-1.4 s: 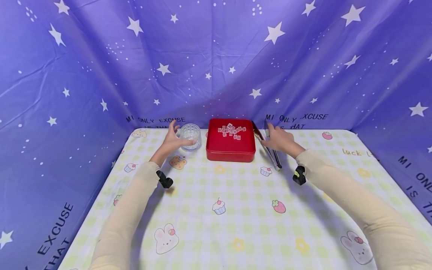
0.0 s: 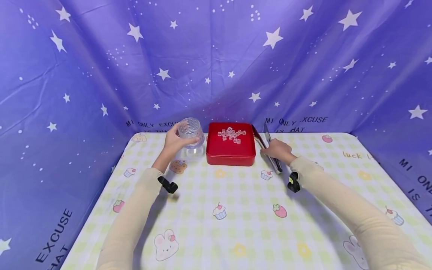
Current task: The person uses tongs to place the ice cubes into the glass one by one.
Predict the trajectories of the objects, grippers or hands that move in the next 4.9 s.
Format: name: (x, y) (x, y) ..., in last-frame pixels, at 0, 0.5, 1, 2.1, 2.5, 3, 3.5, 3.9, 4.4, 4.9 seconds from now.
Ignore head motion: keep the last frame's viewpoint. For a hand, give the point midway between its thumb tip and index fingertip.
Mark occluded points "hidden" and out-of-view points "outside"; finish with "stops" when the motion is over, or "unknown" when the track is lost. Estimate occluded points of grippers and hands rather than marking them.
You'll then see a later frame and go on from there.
clear textured glass: (191, 133) (221, 149) (235, 167) (235, 173) stops
metal tongs: (269, 149) (269, 149) (269, 149) (270, 147) (274, 139) (280, 130) (270, 119) (265, 113) (260, 110) (256, 116)
left hand: (197, 130) (228, 147) (244, 167) (244, 173) stops
right hand: (273, 152) (273, 152) (272, 152) (273, 149) (282, 142) (287, 134) (280, 122) (269, 110) (264, 109) (259, 118)

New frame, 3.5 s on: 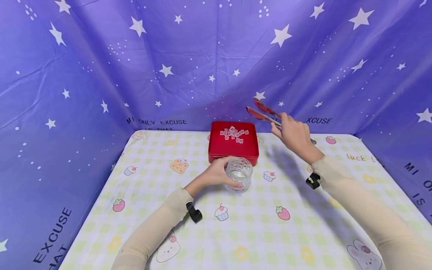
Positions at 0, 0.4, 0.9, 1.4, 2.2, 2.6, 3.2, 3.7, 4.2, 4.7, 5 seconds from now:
metal tongs: (275, 119) (270, 113) (265, 110) (260, 115) (254, 122) (252, 122) (251, 124) (254, 125) (262, 119) (267, 119) (270, 121)
small clear ice cube: hidden hidden hidden hidden hidden hidden hidden (231, 128) (234, 126) (235, 118) (237, 121)
right hand: (285, 122) (274, 110) (270, 109) (264, 118) (257, 124) (255, 124) (254, 125) (257, 125) (267, 117) (273, 116) (276, 118)

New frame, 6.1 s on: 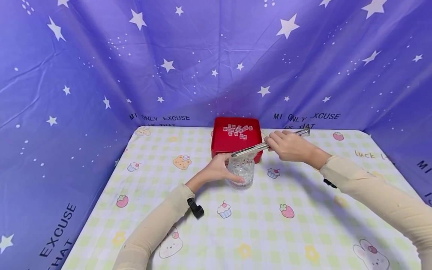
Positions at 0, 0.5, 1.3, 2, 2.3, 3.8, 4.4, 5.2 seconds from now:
metal tongs: (269, 145) (267, 145) (277, 115) (270, 103) (265, 106) (264, 118) (262, 119) (267, 117)
small clear ice cube: hidden hidden hidden (243, 137) (243, 137) (243, 137) (241, 136) (241, 127)
right hand: (273, 144) (271, 143) (281, 111) (275, 100) (268, 104) (268, 120) (266, 120) (273, 114)

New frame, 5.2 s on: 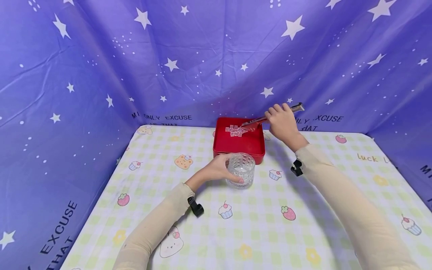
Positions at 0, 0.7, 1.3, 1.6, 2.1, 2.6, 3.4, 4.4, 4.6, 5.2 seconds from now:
metal tongs: (270, 118) (287, 101) (287, 109) (286, 116) (275, 129) (272, 135) (271, 137) (271, 131) (272, 124) (271, 117)
small clear ice cube: (244, 127) (251, 99) (251, 108) (248, 122) (240, 144) (239, 152) (240, 155) hidden hidden hidden
right hand: (276, 115) (291, 97) (293, 106) (290, 115) (280, 129) (275, 136) (275, 138) (275, 131) (275, 123) (273, 113)

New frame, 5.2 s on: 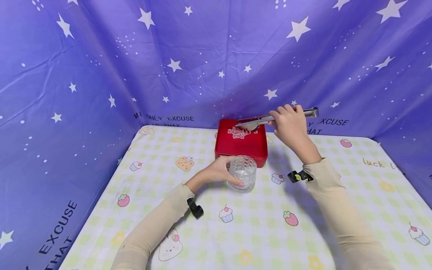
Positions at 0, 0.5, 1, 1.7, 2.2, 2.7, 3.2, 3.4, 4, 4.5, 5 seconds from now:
metal tongs: (274, 119) (272, 118) (269, 122) (264, 121) (262, 122) (262, 122) (261, 122) (261, 122) (262, 122) (268, 118) (278, 109)
small clear ice cube: hidden hidden hidden hidden hidden hidden (242, 137) (242, 137) (242, 137) (242, 132) (245, 119)
right hand: (277, 115) (278, 116) (273, 117) (268, 118) (266, 119) (266, 120) (265, 121) (266, 121) (267, 120) (275, 116) (280, 107)

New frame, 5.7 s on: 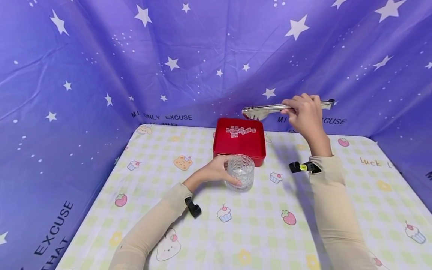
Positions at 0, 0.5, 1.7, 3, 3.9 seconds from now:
metal tongs: (286, 108) (284, 113) (282, 127) (274, 137) (272, 138)
small clear ice cube: (246, 114) (243, 119) (244, 142) (239, 155) (238, 157)
right hand: (288, 106) (287, 112) (286, 127) (278, 137) (276, 139)

